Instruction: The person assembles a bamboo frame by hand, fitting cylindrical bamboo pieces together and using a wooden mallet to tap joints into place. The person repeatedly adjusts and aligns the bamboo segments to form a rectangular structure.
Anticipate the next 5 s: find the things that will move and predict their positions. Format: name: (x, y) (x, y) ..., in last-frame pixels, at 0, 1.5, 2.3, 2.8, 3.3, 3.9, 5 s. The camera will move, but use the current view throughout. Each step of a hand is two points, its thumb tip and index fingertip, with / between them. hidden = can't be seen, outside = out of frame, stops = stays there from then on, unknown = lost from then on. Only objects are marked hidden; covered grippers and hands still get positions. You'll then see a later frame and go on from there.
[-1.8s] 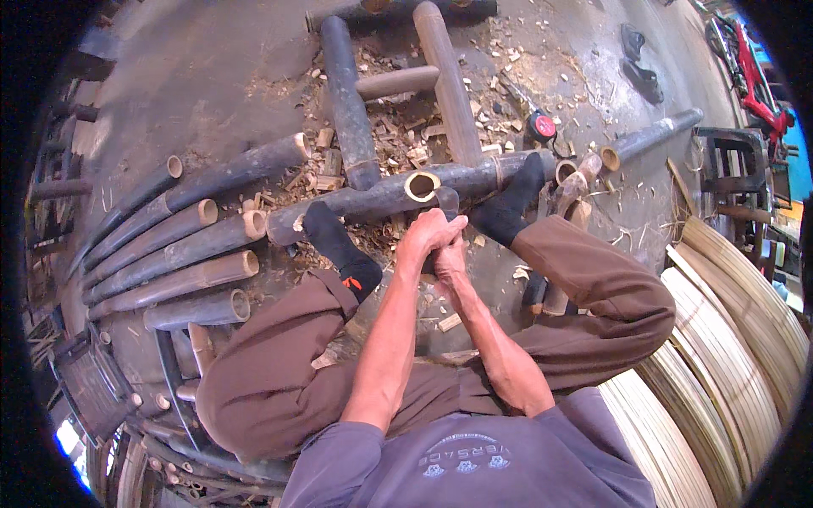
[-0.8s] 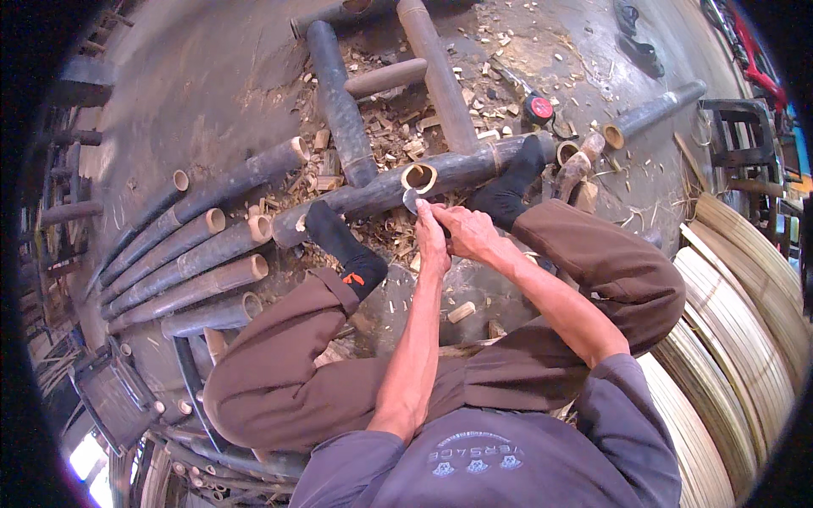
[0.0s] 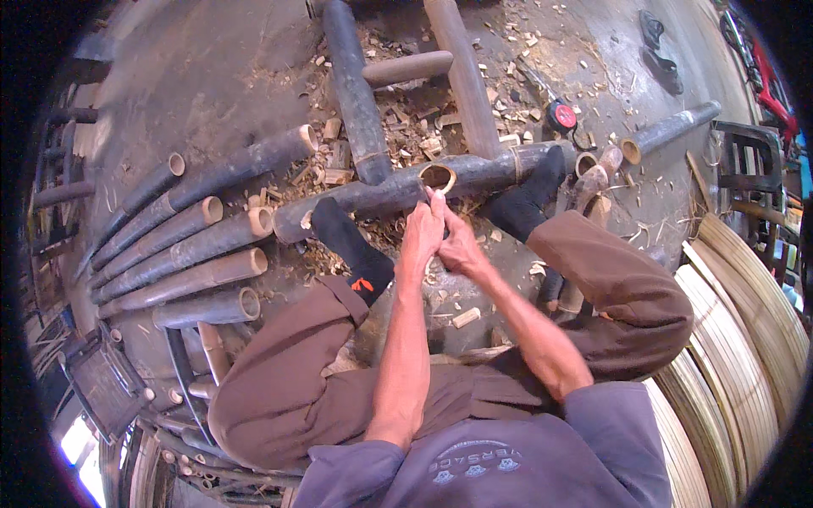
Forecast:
carving knife with a thick black handle: (436, 216) (464, 182) (467, 224) (463, 104) (420, 139) (419, 144) hidden
left hand: (444, 190)/(435, 213) (452, 166)/(467, 182) (387, 138)/(389, 138) (369, 99)/(392, 98) (382, 92)/(392, 88) (399, 97)/(407, 92) (379, 129)/(383, 124)
right hand: (423, 231)/(434, 188) (459, 205)/(444, 172) (473, 248)/(475, 201) (473, 53)/(442, 68) (395, 100)/(392, 107) (402, 104)/(403, 100) (385, 134)/(379, 136)

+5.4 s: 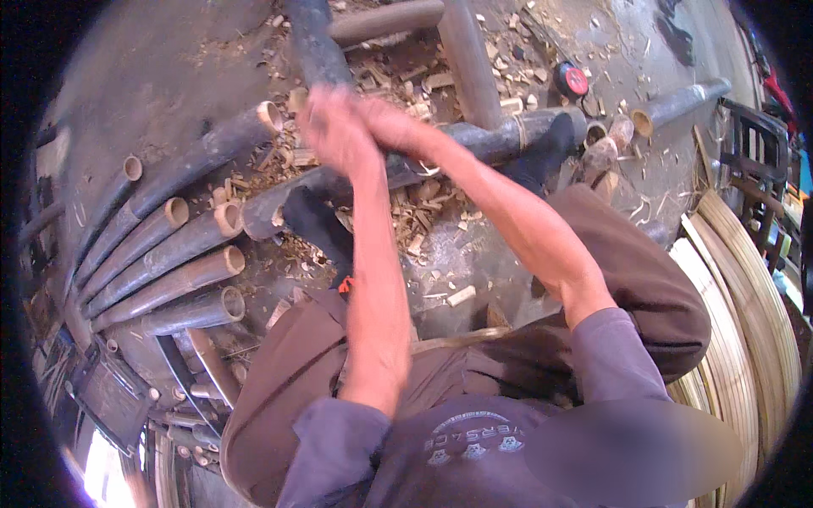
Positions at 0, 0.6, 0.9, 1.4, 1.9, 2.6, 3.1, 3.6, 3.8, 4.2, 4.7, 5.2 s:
carving knife with a thick black handle: hidden hidden hidden (421, 115) (458, 118) (391, 152) (404, 110) (472, 113) (470, 152) (454, 208) (449, 197) (459, 180)
left hand: (332, 83)/(336, 87) (345, 62)/(360, 66) (323, 145)/(327, 136) (365, 49)/(361, 58) (479, 48)/(476, 53) (338, 89)/(336, 97) (394, 50)/(409, 45) (452, 69)/(446, 87) (417, 124)/(453, 155) (468, 209)/(453, 195) (465, 175)/(451, 190) (462, 151)/(460, 167)
right hand: (341, 111)/(336, 121) (365, 77)/(356, 70) (337, 154)/(336, 142) (383, 52)/(371, 70) (486, 67)/(456, 62) (353, 95)/(343, 110) (403, 62)/(402, 56) (499, 105)/(513, 93) (476, 175)/(513, 139) (426, 220)/(466, 173) (438, 200)/(454, 160) (447, 185)/(447, 154)

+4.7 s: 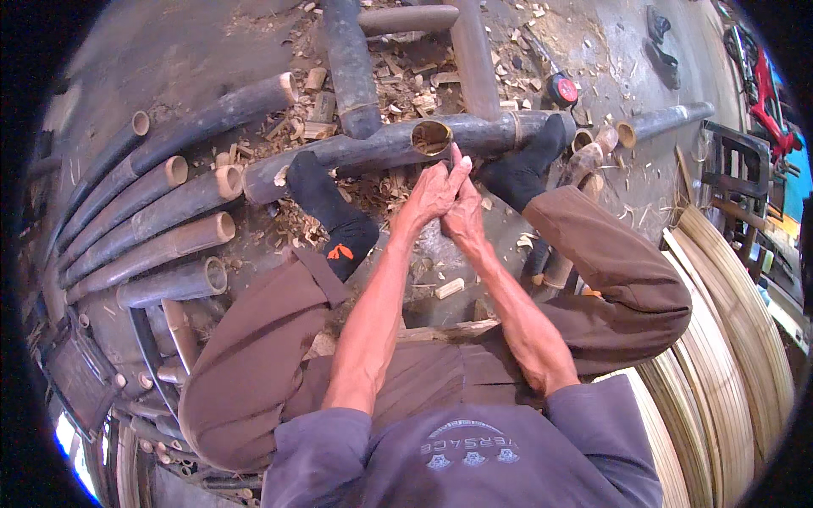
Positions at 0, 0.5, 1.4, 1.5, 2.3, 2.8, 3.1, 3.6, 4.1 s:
carving knife with a thick black handle: (450, 180) (460, 168) (481, 138) (474, 127) (431, 191) (401, 191) (426, 164) (464, 125) (390, 134)
left hand: (467, 159)/(450, 179) (465, 140)/(460, 159) (470, 113)/(479, 140) (453, 103)/(478, 122) (438, 152)/(423, 173) (428, 150)/(399, 171) (435, 141)/(412, 144) (451, 107)/(479, 125) (375, 107)/(368, 116)
right hand: (440, 179)/(458, 146) (449, 169)/(451, 142) (474, 153)/(456, 123) (471, 147)/(449, 122) (410, 178)/(425, 139) (381, 172)/(416, 137) (414, 136)/(394, 130) (465, 146)/(449, 121) (407, 114)/(395, 117)

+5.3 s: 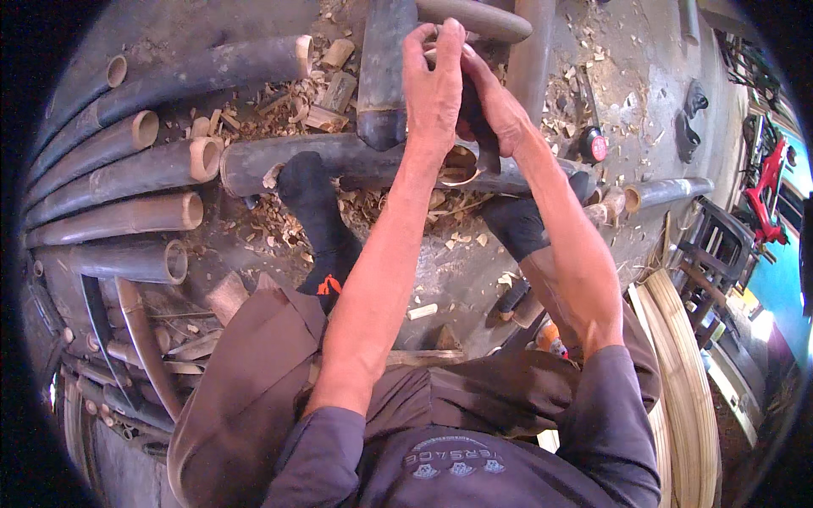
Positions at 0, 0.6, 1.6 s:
carving knife with a thick black handle: (473, 108) (502, 130) (437, 128)
left hand: (449, 27)/(446, 28) (538, 56)/(534, 69) (447, 36)/(457, 48)
right hand: (464, 48)/(438, 79) (541, 81)/(510, 73) (460, 60)/(440, 49)

